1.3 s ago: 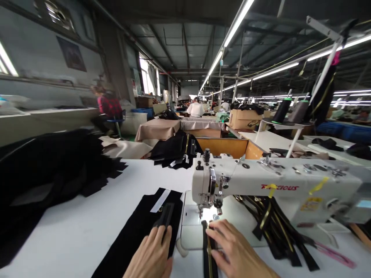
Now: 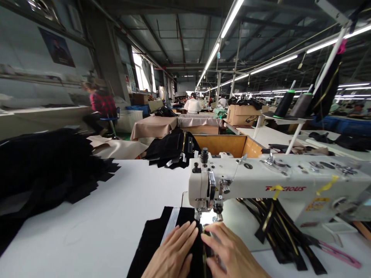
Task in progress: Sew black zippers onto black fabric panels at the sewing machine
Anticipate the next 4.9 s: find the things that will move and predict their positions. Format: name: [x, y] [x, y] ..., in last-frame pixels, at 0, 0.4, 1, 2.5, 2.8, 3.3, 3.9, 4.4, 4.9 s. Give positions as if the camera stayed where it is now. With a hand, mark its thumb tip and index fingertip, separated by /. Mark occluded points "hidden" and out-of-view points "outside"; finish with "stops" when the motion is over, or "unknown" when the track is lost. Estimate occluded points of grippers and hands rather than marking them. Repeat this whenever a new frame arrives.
black zipper with gold teeth: [205, 259] [205, 260] [205, 260] [204, 256] [204, 254] [205, 258] [205, 277] [208, 275] [206, 269]
black fabric panel with pocket trim and white label: [165, 249] [166, 246] [166, 247] [161, 250] [162, 249] [165, 252] [153, 272] [156, 274] [158, 269]
left hand: [186, 252]/[200, 230] [187, 250]/[204, 227] [187, 250]/[204, 229] [189, 245]/[205, 229] [188, 240]/[205, 226] [188, 235]/[204, 224] outside outside outside
right hand: [216, 261]/[201, 243] [216, 261]/[200, 243] [216, 261]/[201, 239] [213, 249]/[202, 229] [211, 250]/[202, 226] [211, 250]/[202, 225] [219, 262]/[199, 262] outside outside

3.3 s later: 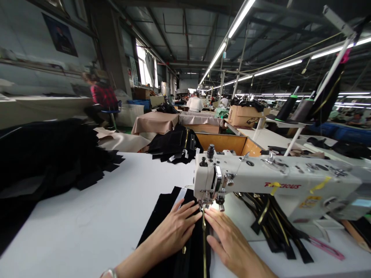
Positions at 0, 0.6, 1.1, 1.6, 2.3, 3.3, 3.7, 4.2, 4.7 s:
black zipper with gold teeth: [205, 243] [205, 259] [208, 256] [207, 252] [206, 248] [206, 232] [205, 226] [205, 220] [206, 216]
black fabric panel with pocket trim and white label: [171, 234] [162, 246] [164, 247] [166, 245] [168, 232] [174, 211] [174, 206] [174, 203] [175, 201]
left hand: [190, 223]/[205, 215] outside/[201, 262] outside/[206, 268] outside/[206, 270] [198, 277]/[205, 251] [193, 241]/[208, 226] [189, 235]/[205, 223] [188, 231]/[204, 220] [191, 227]/[202, 228]
right hand: [211, 237]/[203, 215] [218, 247]/[201, 246] outside outside [213, 230]/[199, 225] [215, 230]/[202, 227] [214, 230]/[202, 225] [214, 234]/[201, 229] [214, 234]/[202, 232]

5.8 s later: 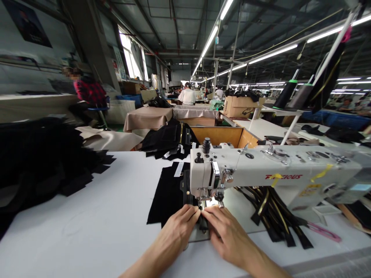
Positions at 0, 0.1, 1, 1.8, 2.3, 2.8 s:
black fabric panel with pocket trim and white label: [173, 195] [173, 194] [173, 193] [173, 193] [170, 203] [162, 212]
left hand: [192, 223]/[205, 218] [192, 223]/[206, 215] [193, 223]/[208, 212] [198, 220]/[208, 213] [193, 213]/[198, 209] [187, 213]/[191, 200]
right hand: [215, 230]/[199, 215] [215, 230]/[200, 213] [214, 229]/[200, 212] [214, 230]/[200, 215] [213, 224]/[202, 223] [208, 226]/[201, 217]

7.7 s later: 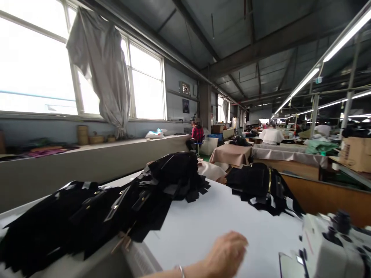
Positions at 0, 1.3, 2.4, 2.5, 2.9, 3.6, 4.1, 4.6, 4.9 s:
left hand: [253, 249]/[251, 240] [238, 243]/[238, 254] outside outside outside outside outside outside outside

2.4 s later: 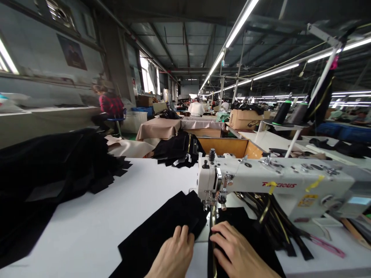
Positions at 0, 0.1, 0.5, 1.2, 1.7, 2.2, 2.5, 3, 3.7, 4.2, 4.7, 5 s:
black zipper with gold teeth: [213, 249] [214, 247] [215, 226] [215, 226] [215, 226] [214, 241] [212, 250] [211, 238] stops
black fabric panel with pocket trim and white label: [246, 243] [246, 243] [251, 249] [251, 249] [251, 249] [248, 251] [245, 243] [243, 234] stops
plain black fabric panel: [162, 236] [163, 233] [165, 234] [165, 245] [166, 245] [165, 243] [171, 241] [178, 234] stops
left hand: [180, 256]/[190, 242] [183, 246]/[191, 244] [189, 232]/[184, 235] [190, 240]/[187, 227] [187, 245]/[186, 226] [185, 259]/[194, 233] [194, 258]/[203, 231] [195, 245]/[209, 230] [195, 242]/[211, 227] [198, 240]/[213, 225] stops
right hand: [221, 248]/[209, 241] [220, 242]/[209, 230] [203, 254]/[194, 243] [196, 248]/[189, 226] [191, 237]/[184, 221] [203, 270]/[197, 276] [218, 243]/[205, 228] [218, 245]/[206, 233] [215, 247]/[208, 236] [217, 247]/[208, 236] [217, 244]/[208, 236] [215, 227]/[206, 213]

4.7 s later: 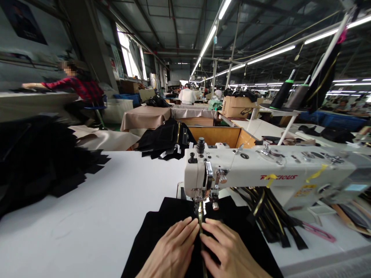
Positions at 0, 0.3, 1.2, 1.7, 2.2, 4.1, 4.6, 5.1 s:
black zipper with gold teeth: [202, 247] [200, 250] [198, 251] [196, 244] [196, 244] outside outside outside
black fabric panel with pocket trim and white label: [239, 238] [236, 237] [237, 234] [236, 230] [235, 230] [242, 260] stops
plain black fabric panel: [162, 240] [162, 241] [162, 239] [161, 236] [161, 236] hidden [154, 266] [153, 266]
left hand: [186, 244]/[202, 227] [188, 242]/[203, 225] [189, 232]/[201, 218] [188, 230]/[202, 214] [186, 227]/[201, 211] unknown
right hand: [208, 247]/[198, 239] [206, 227]/[195, 213] [202, 219]/[195, 206] [212, 238]/[197, 219] [209, 235]/[196, 215] outside outside unknown

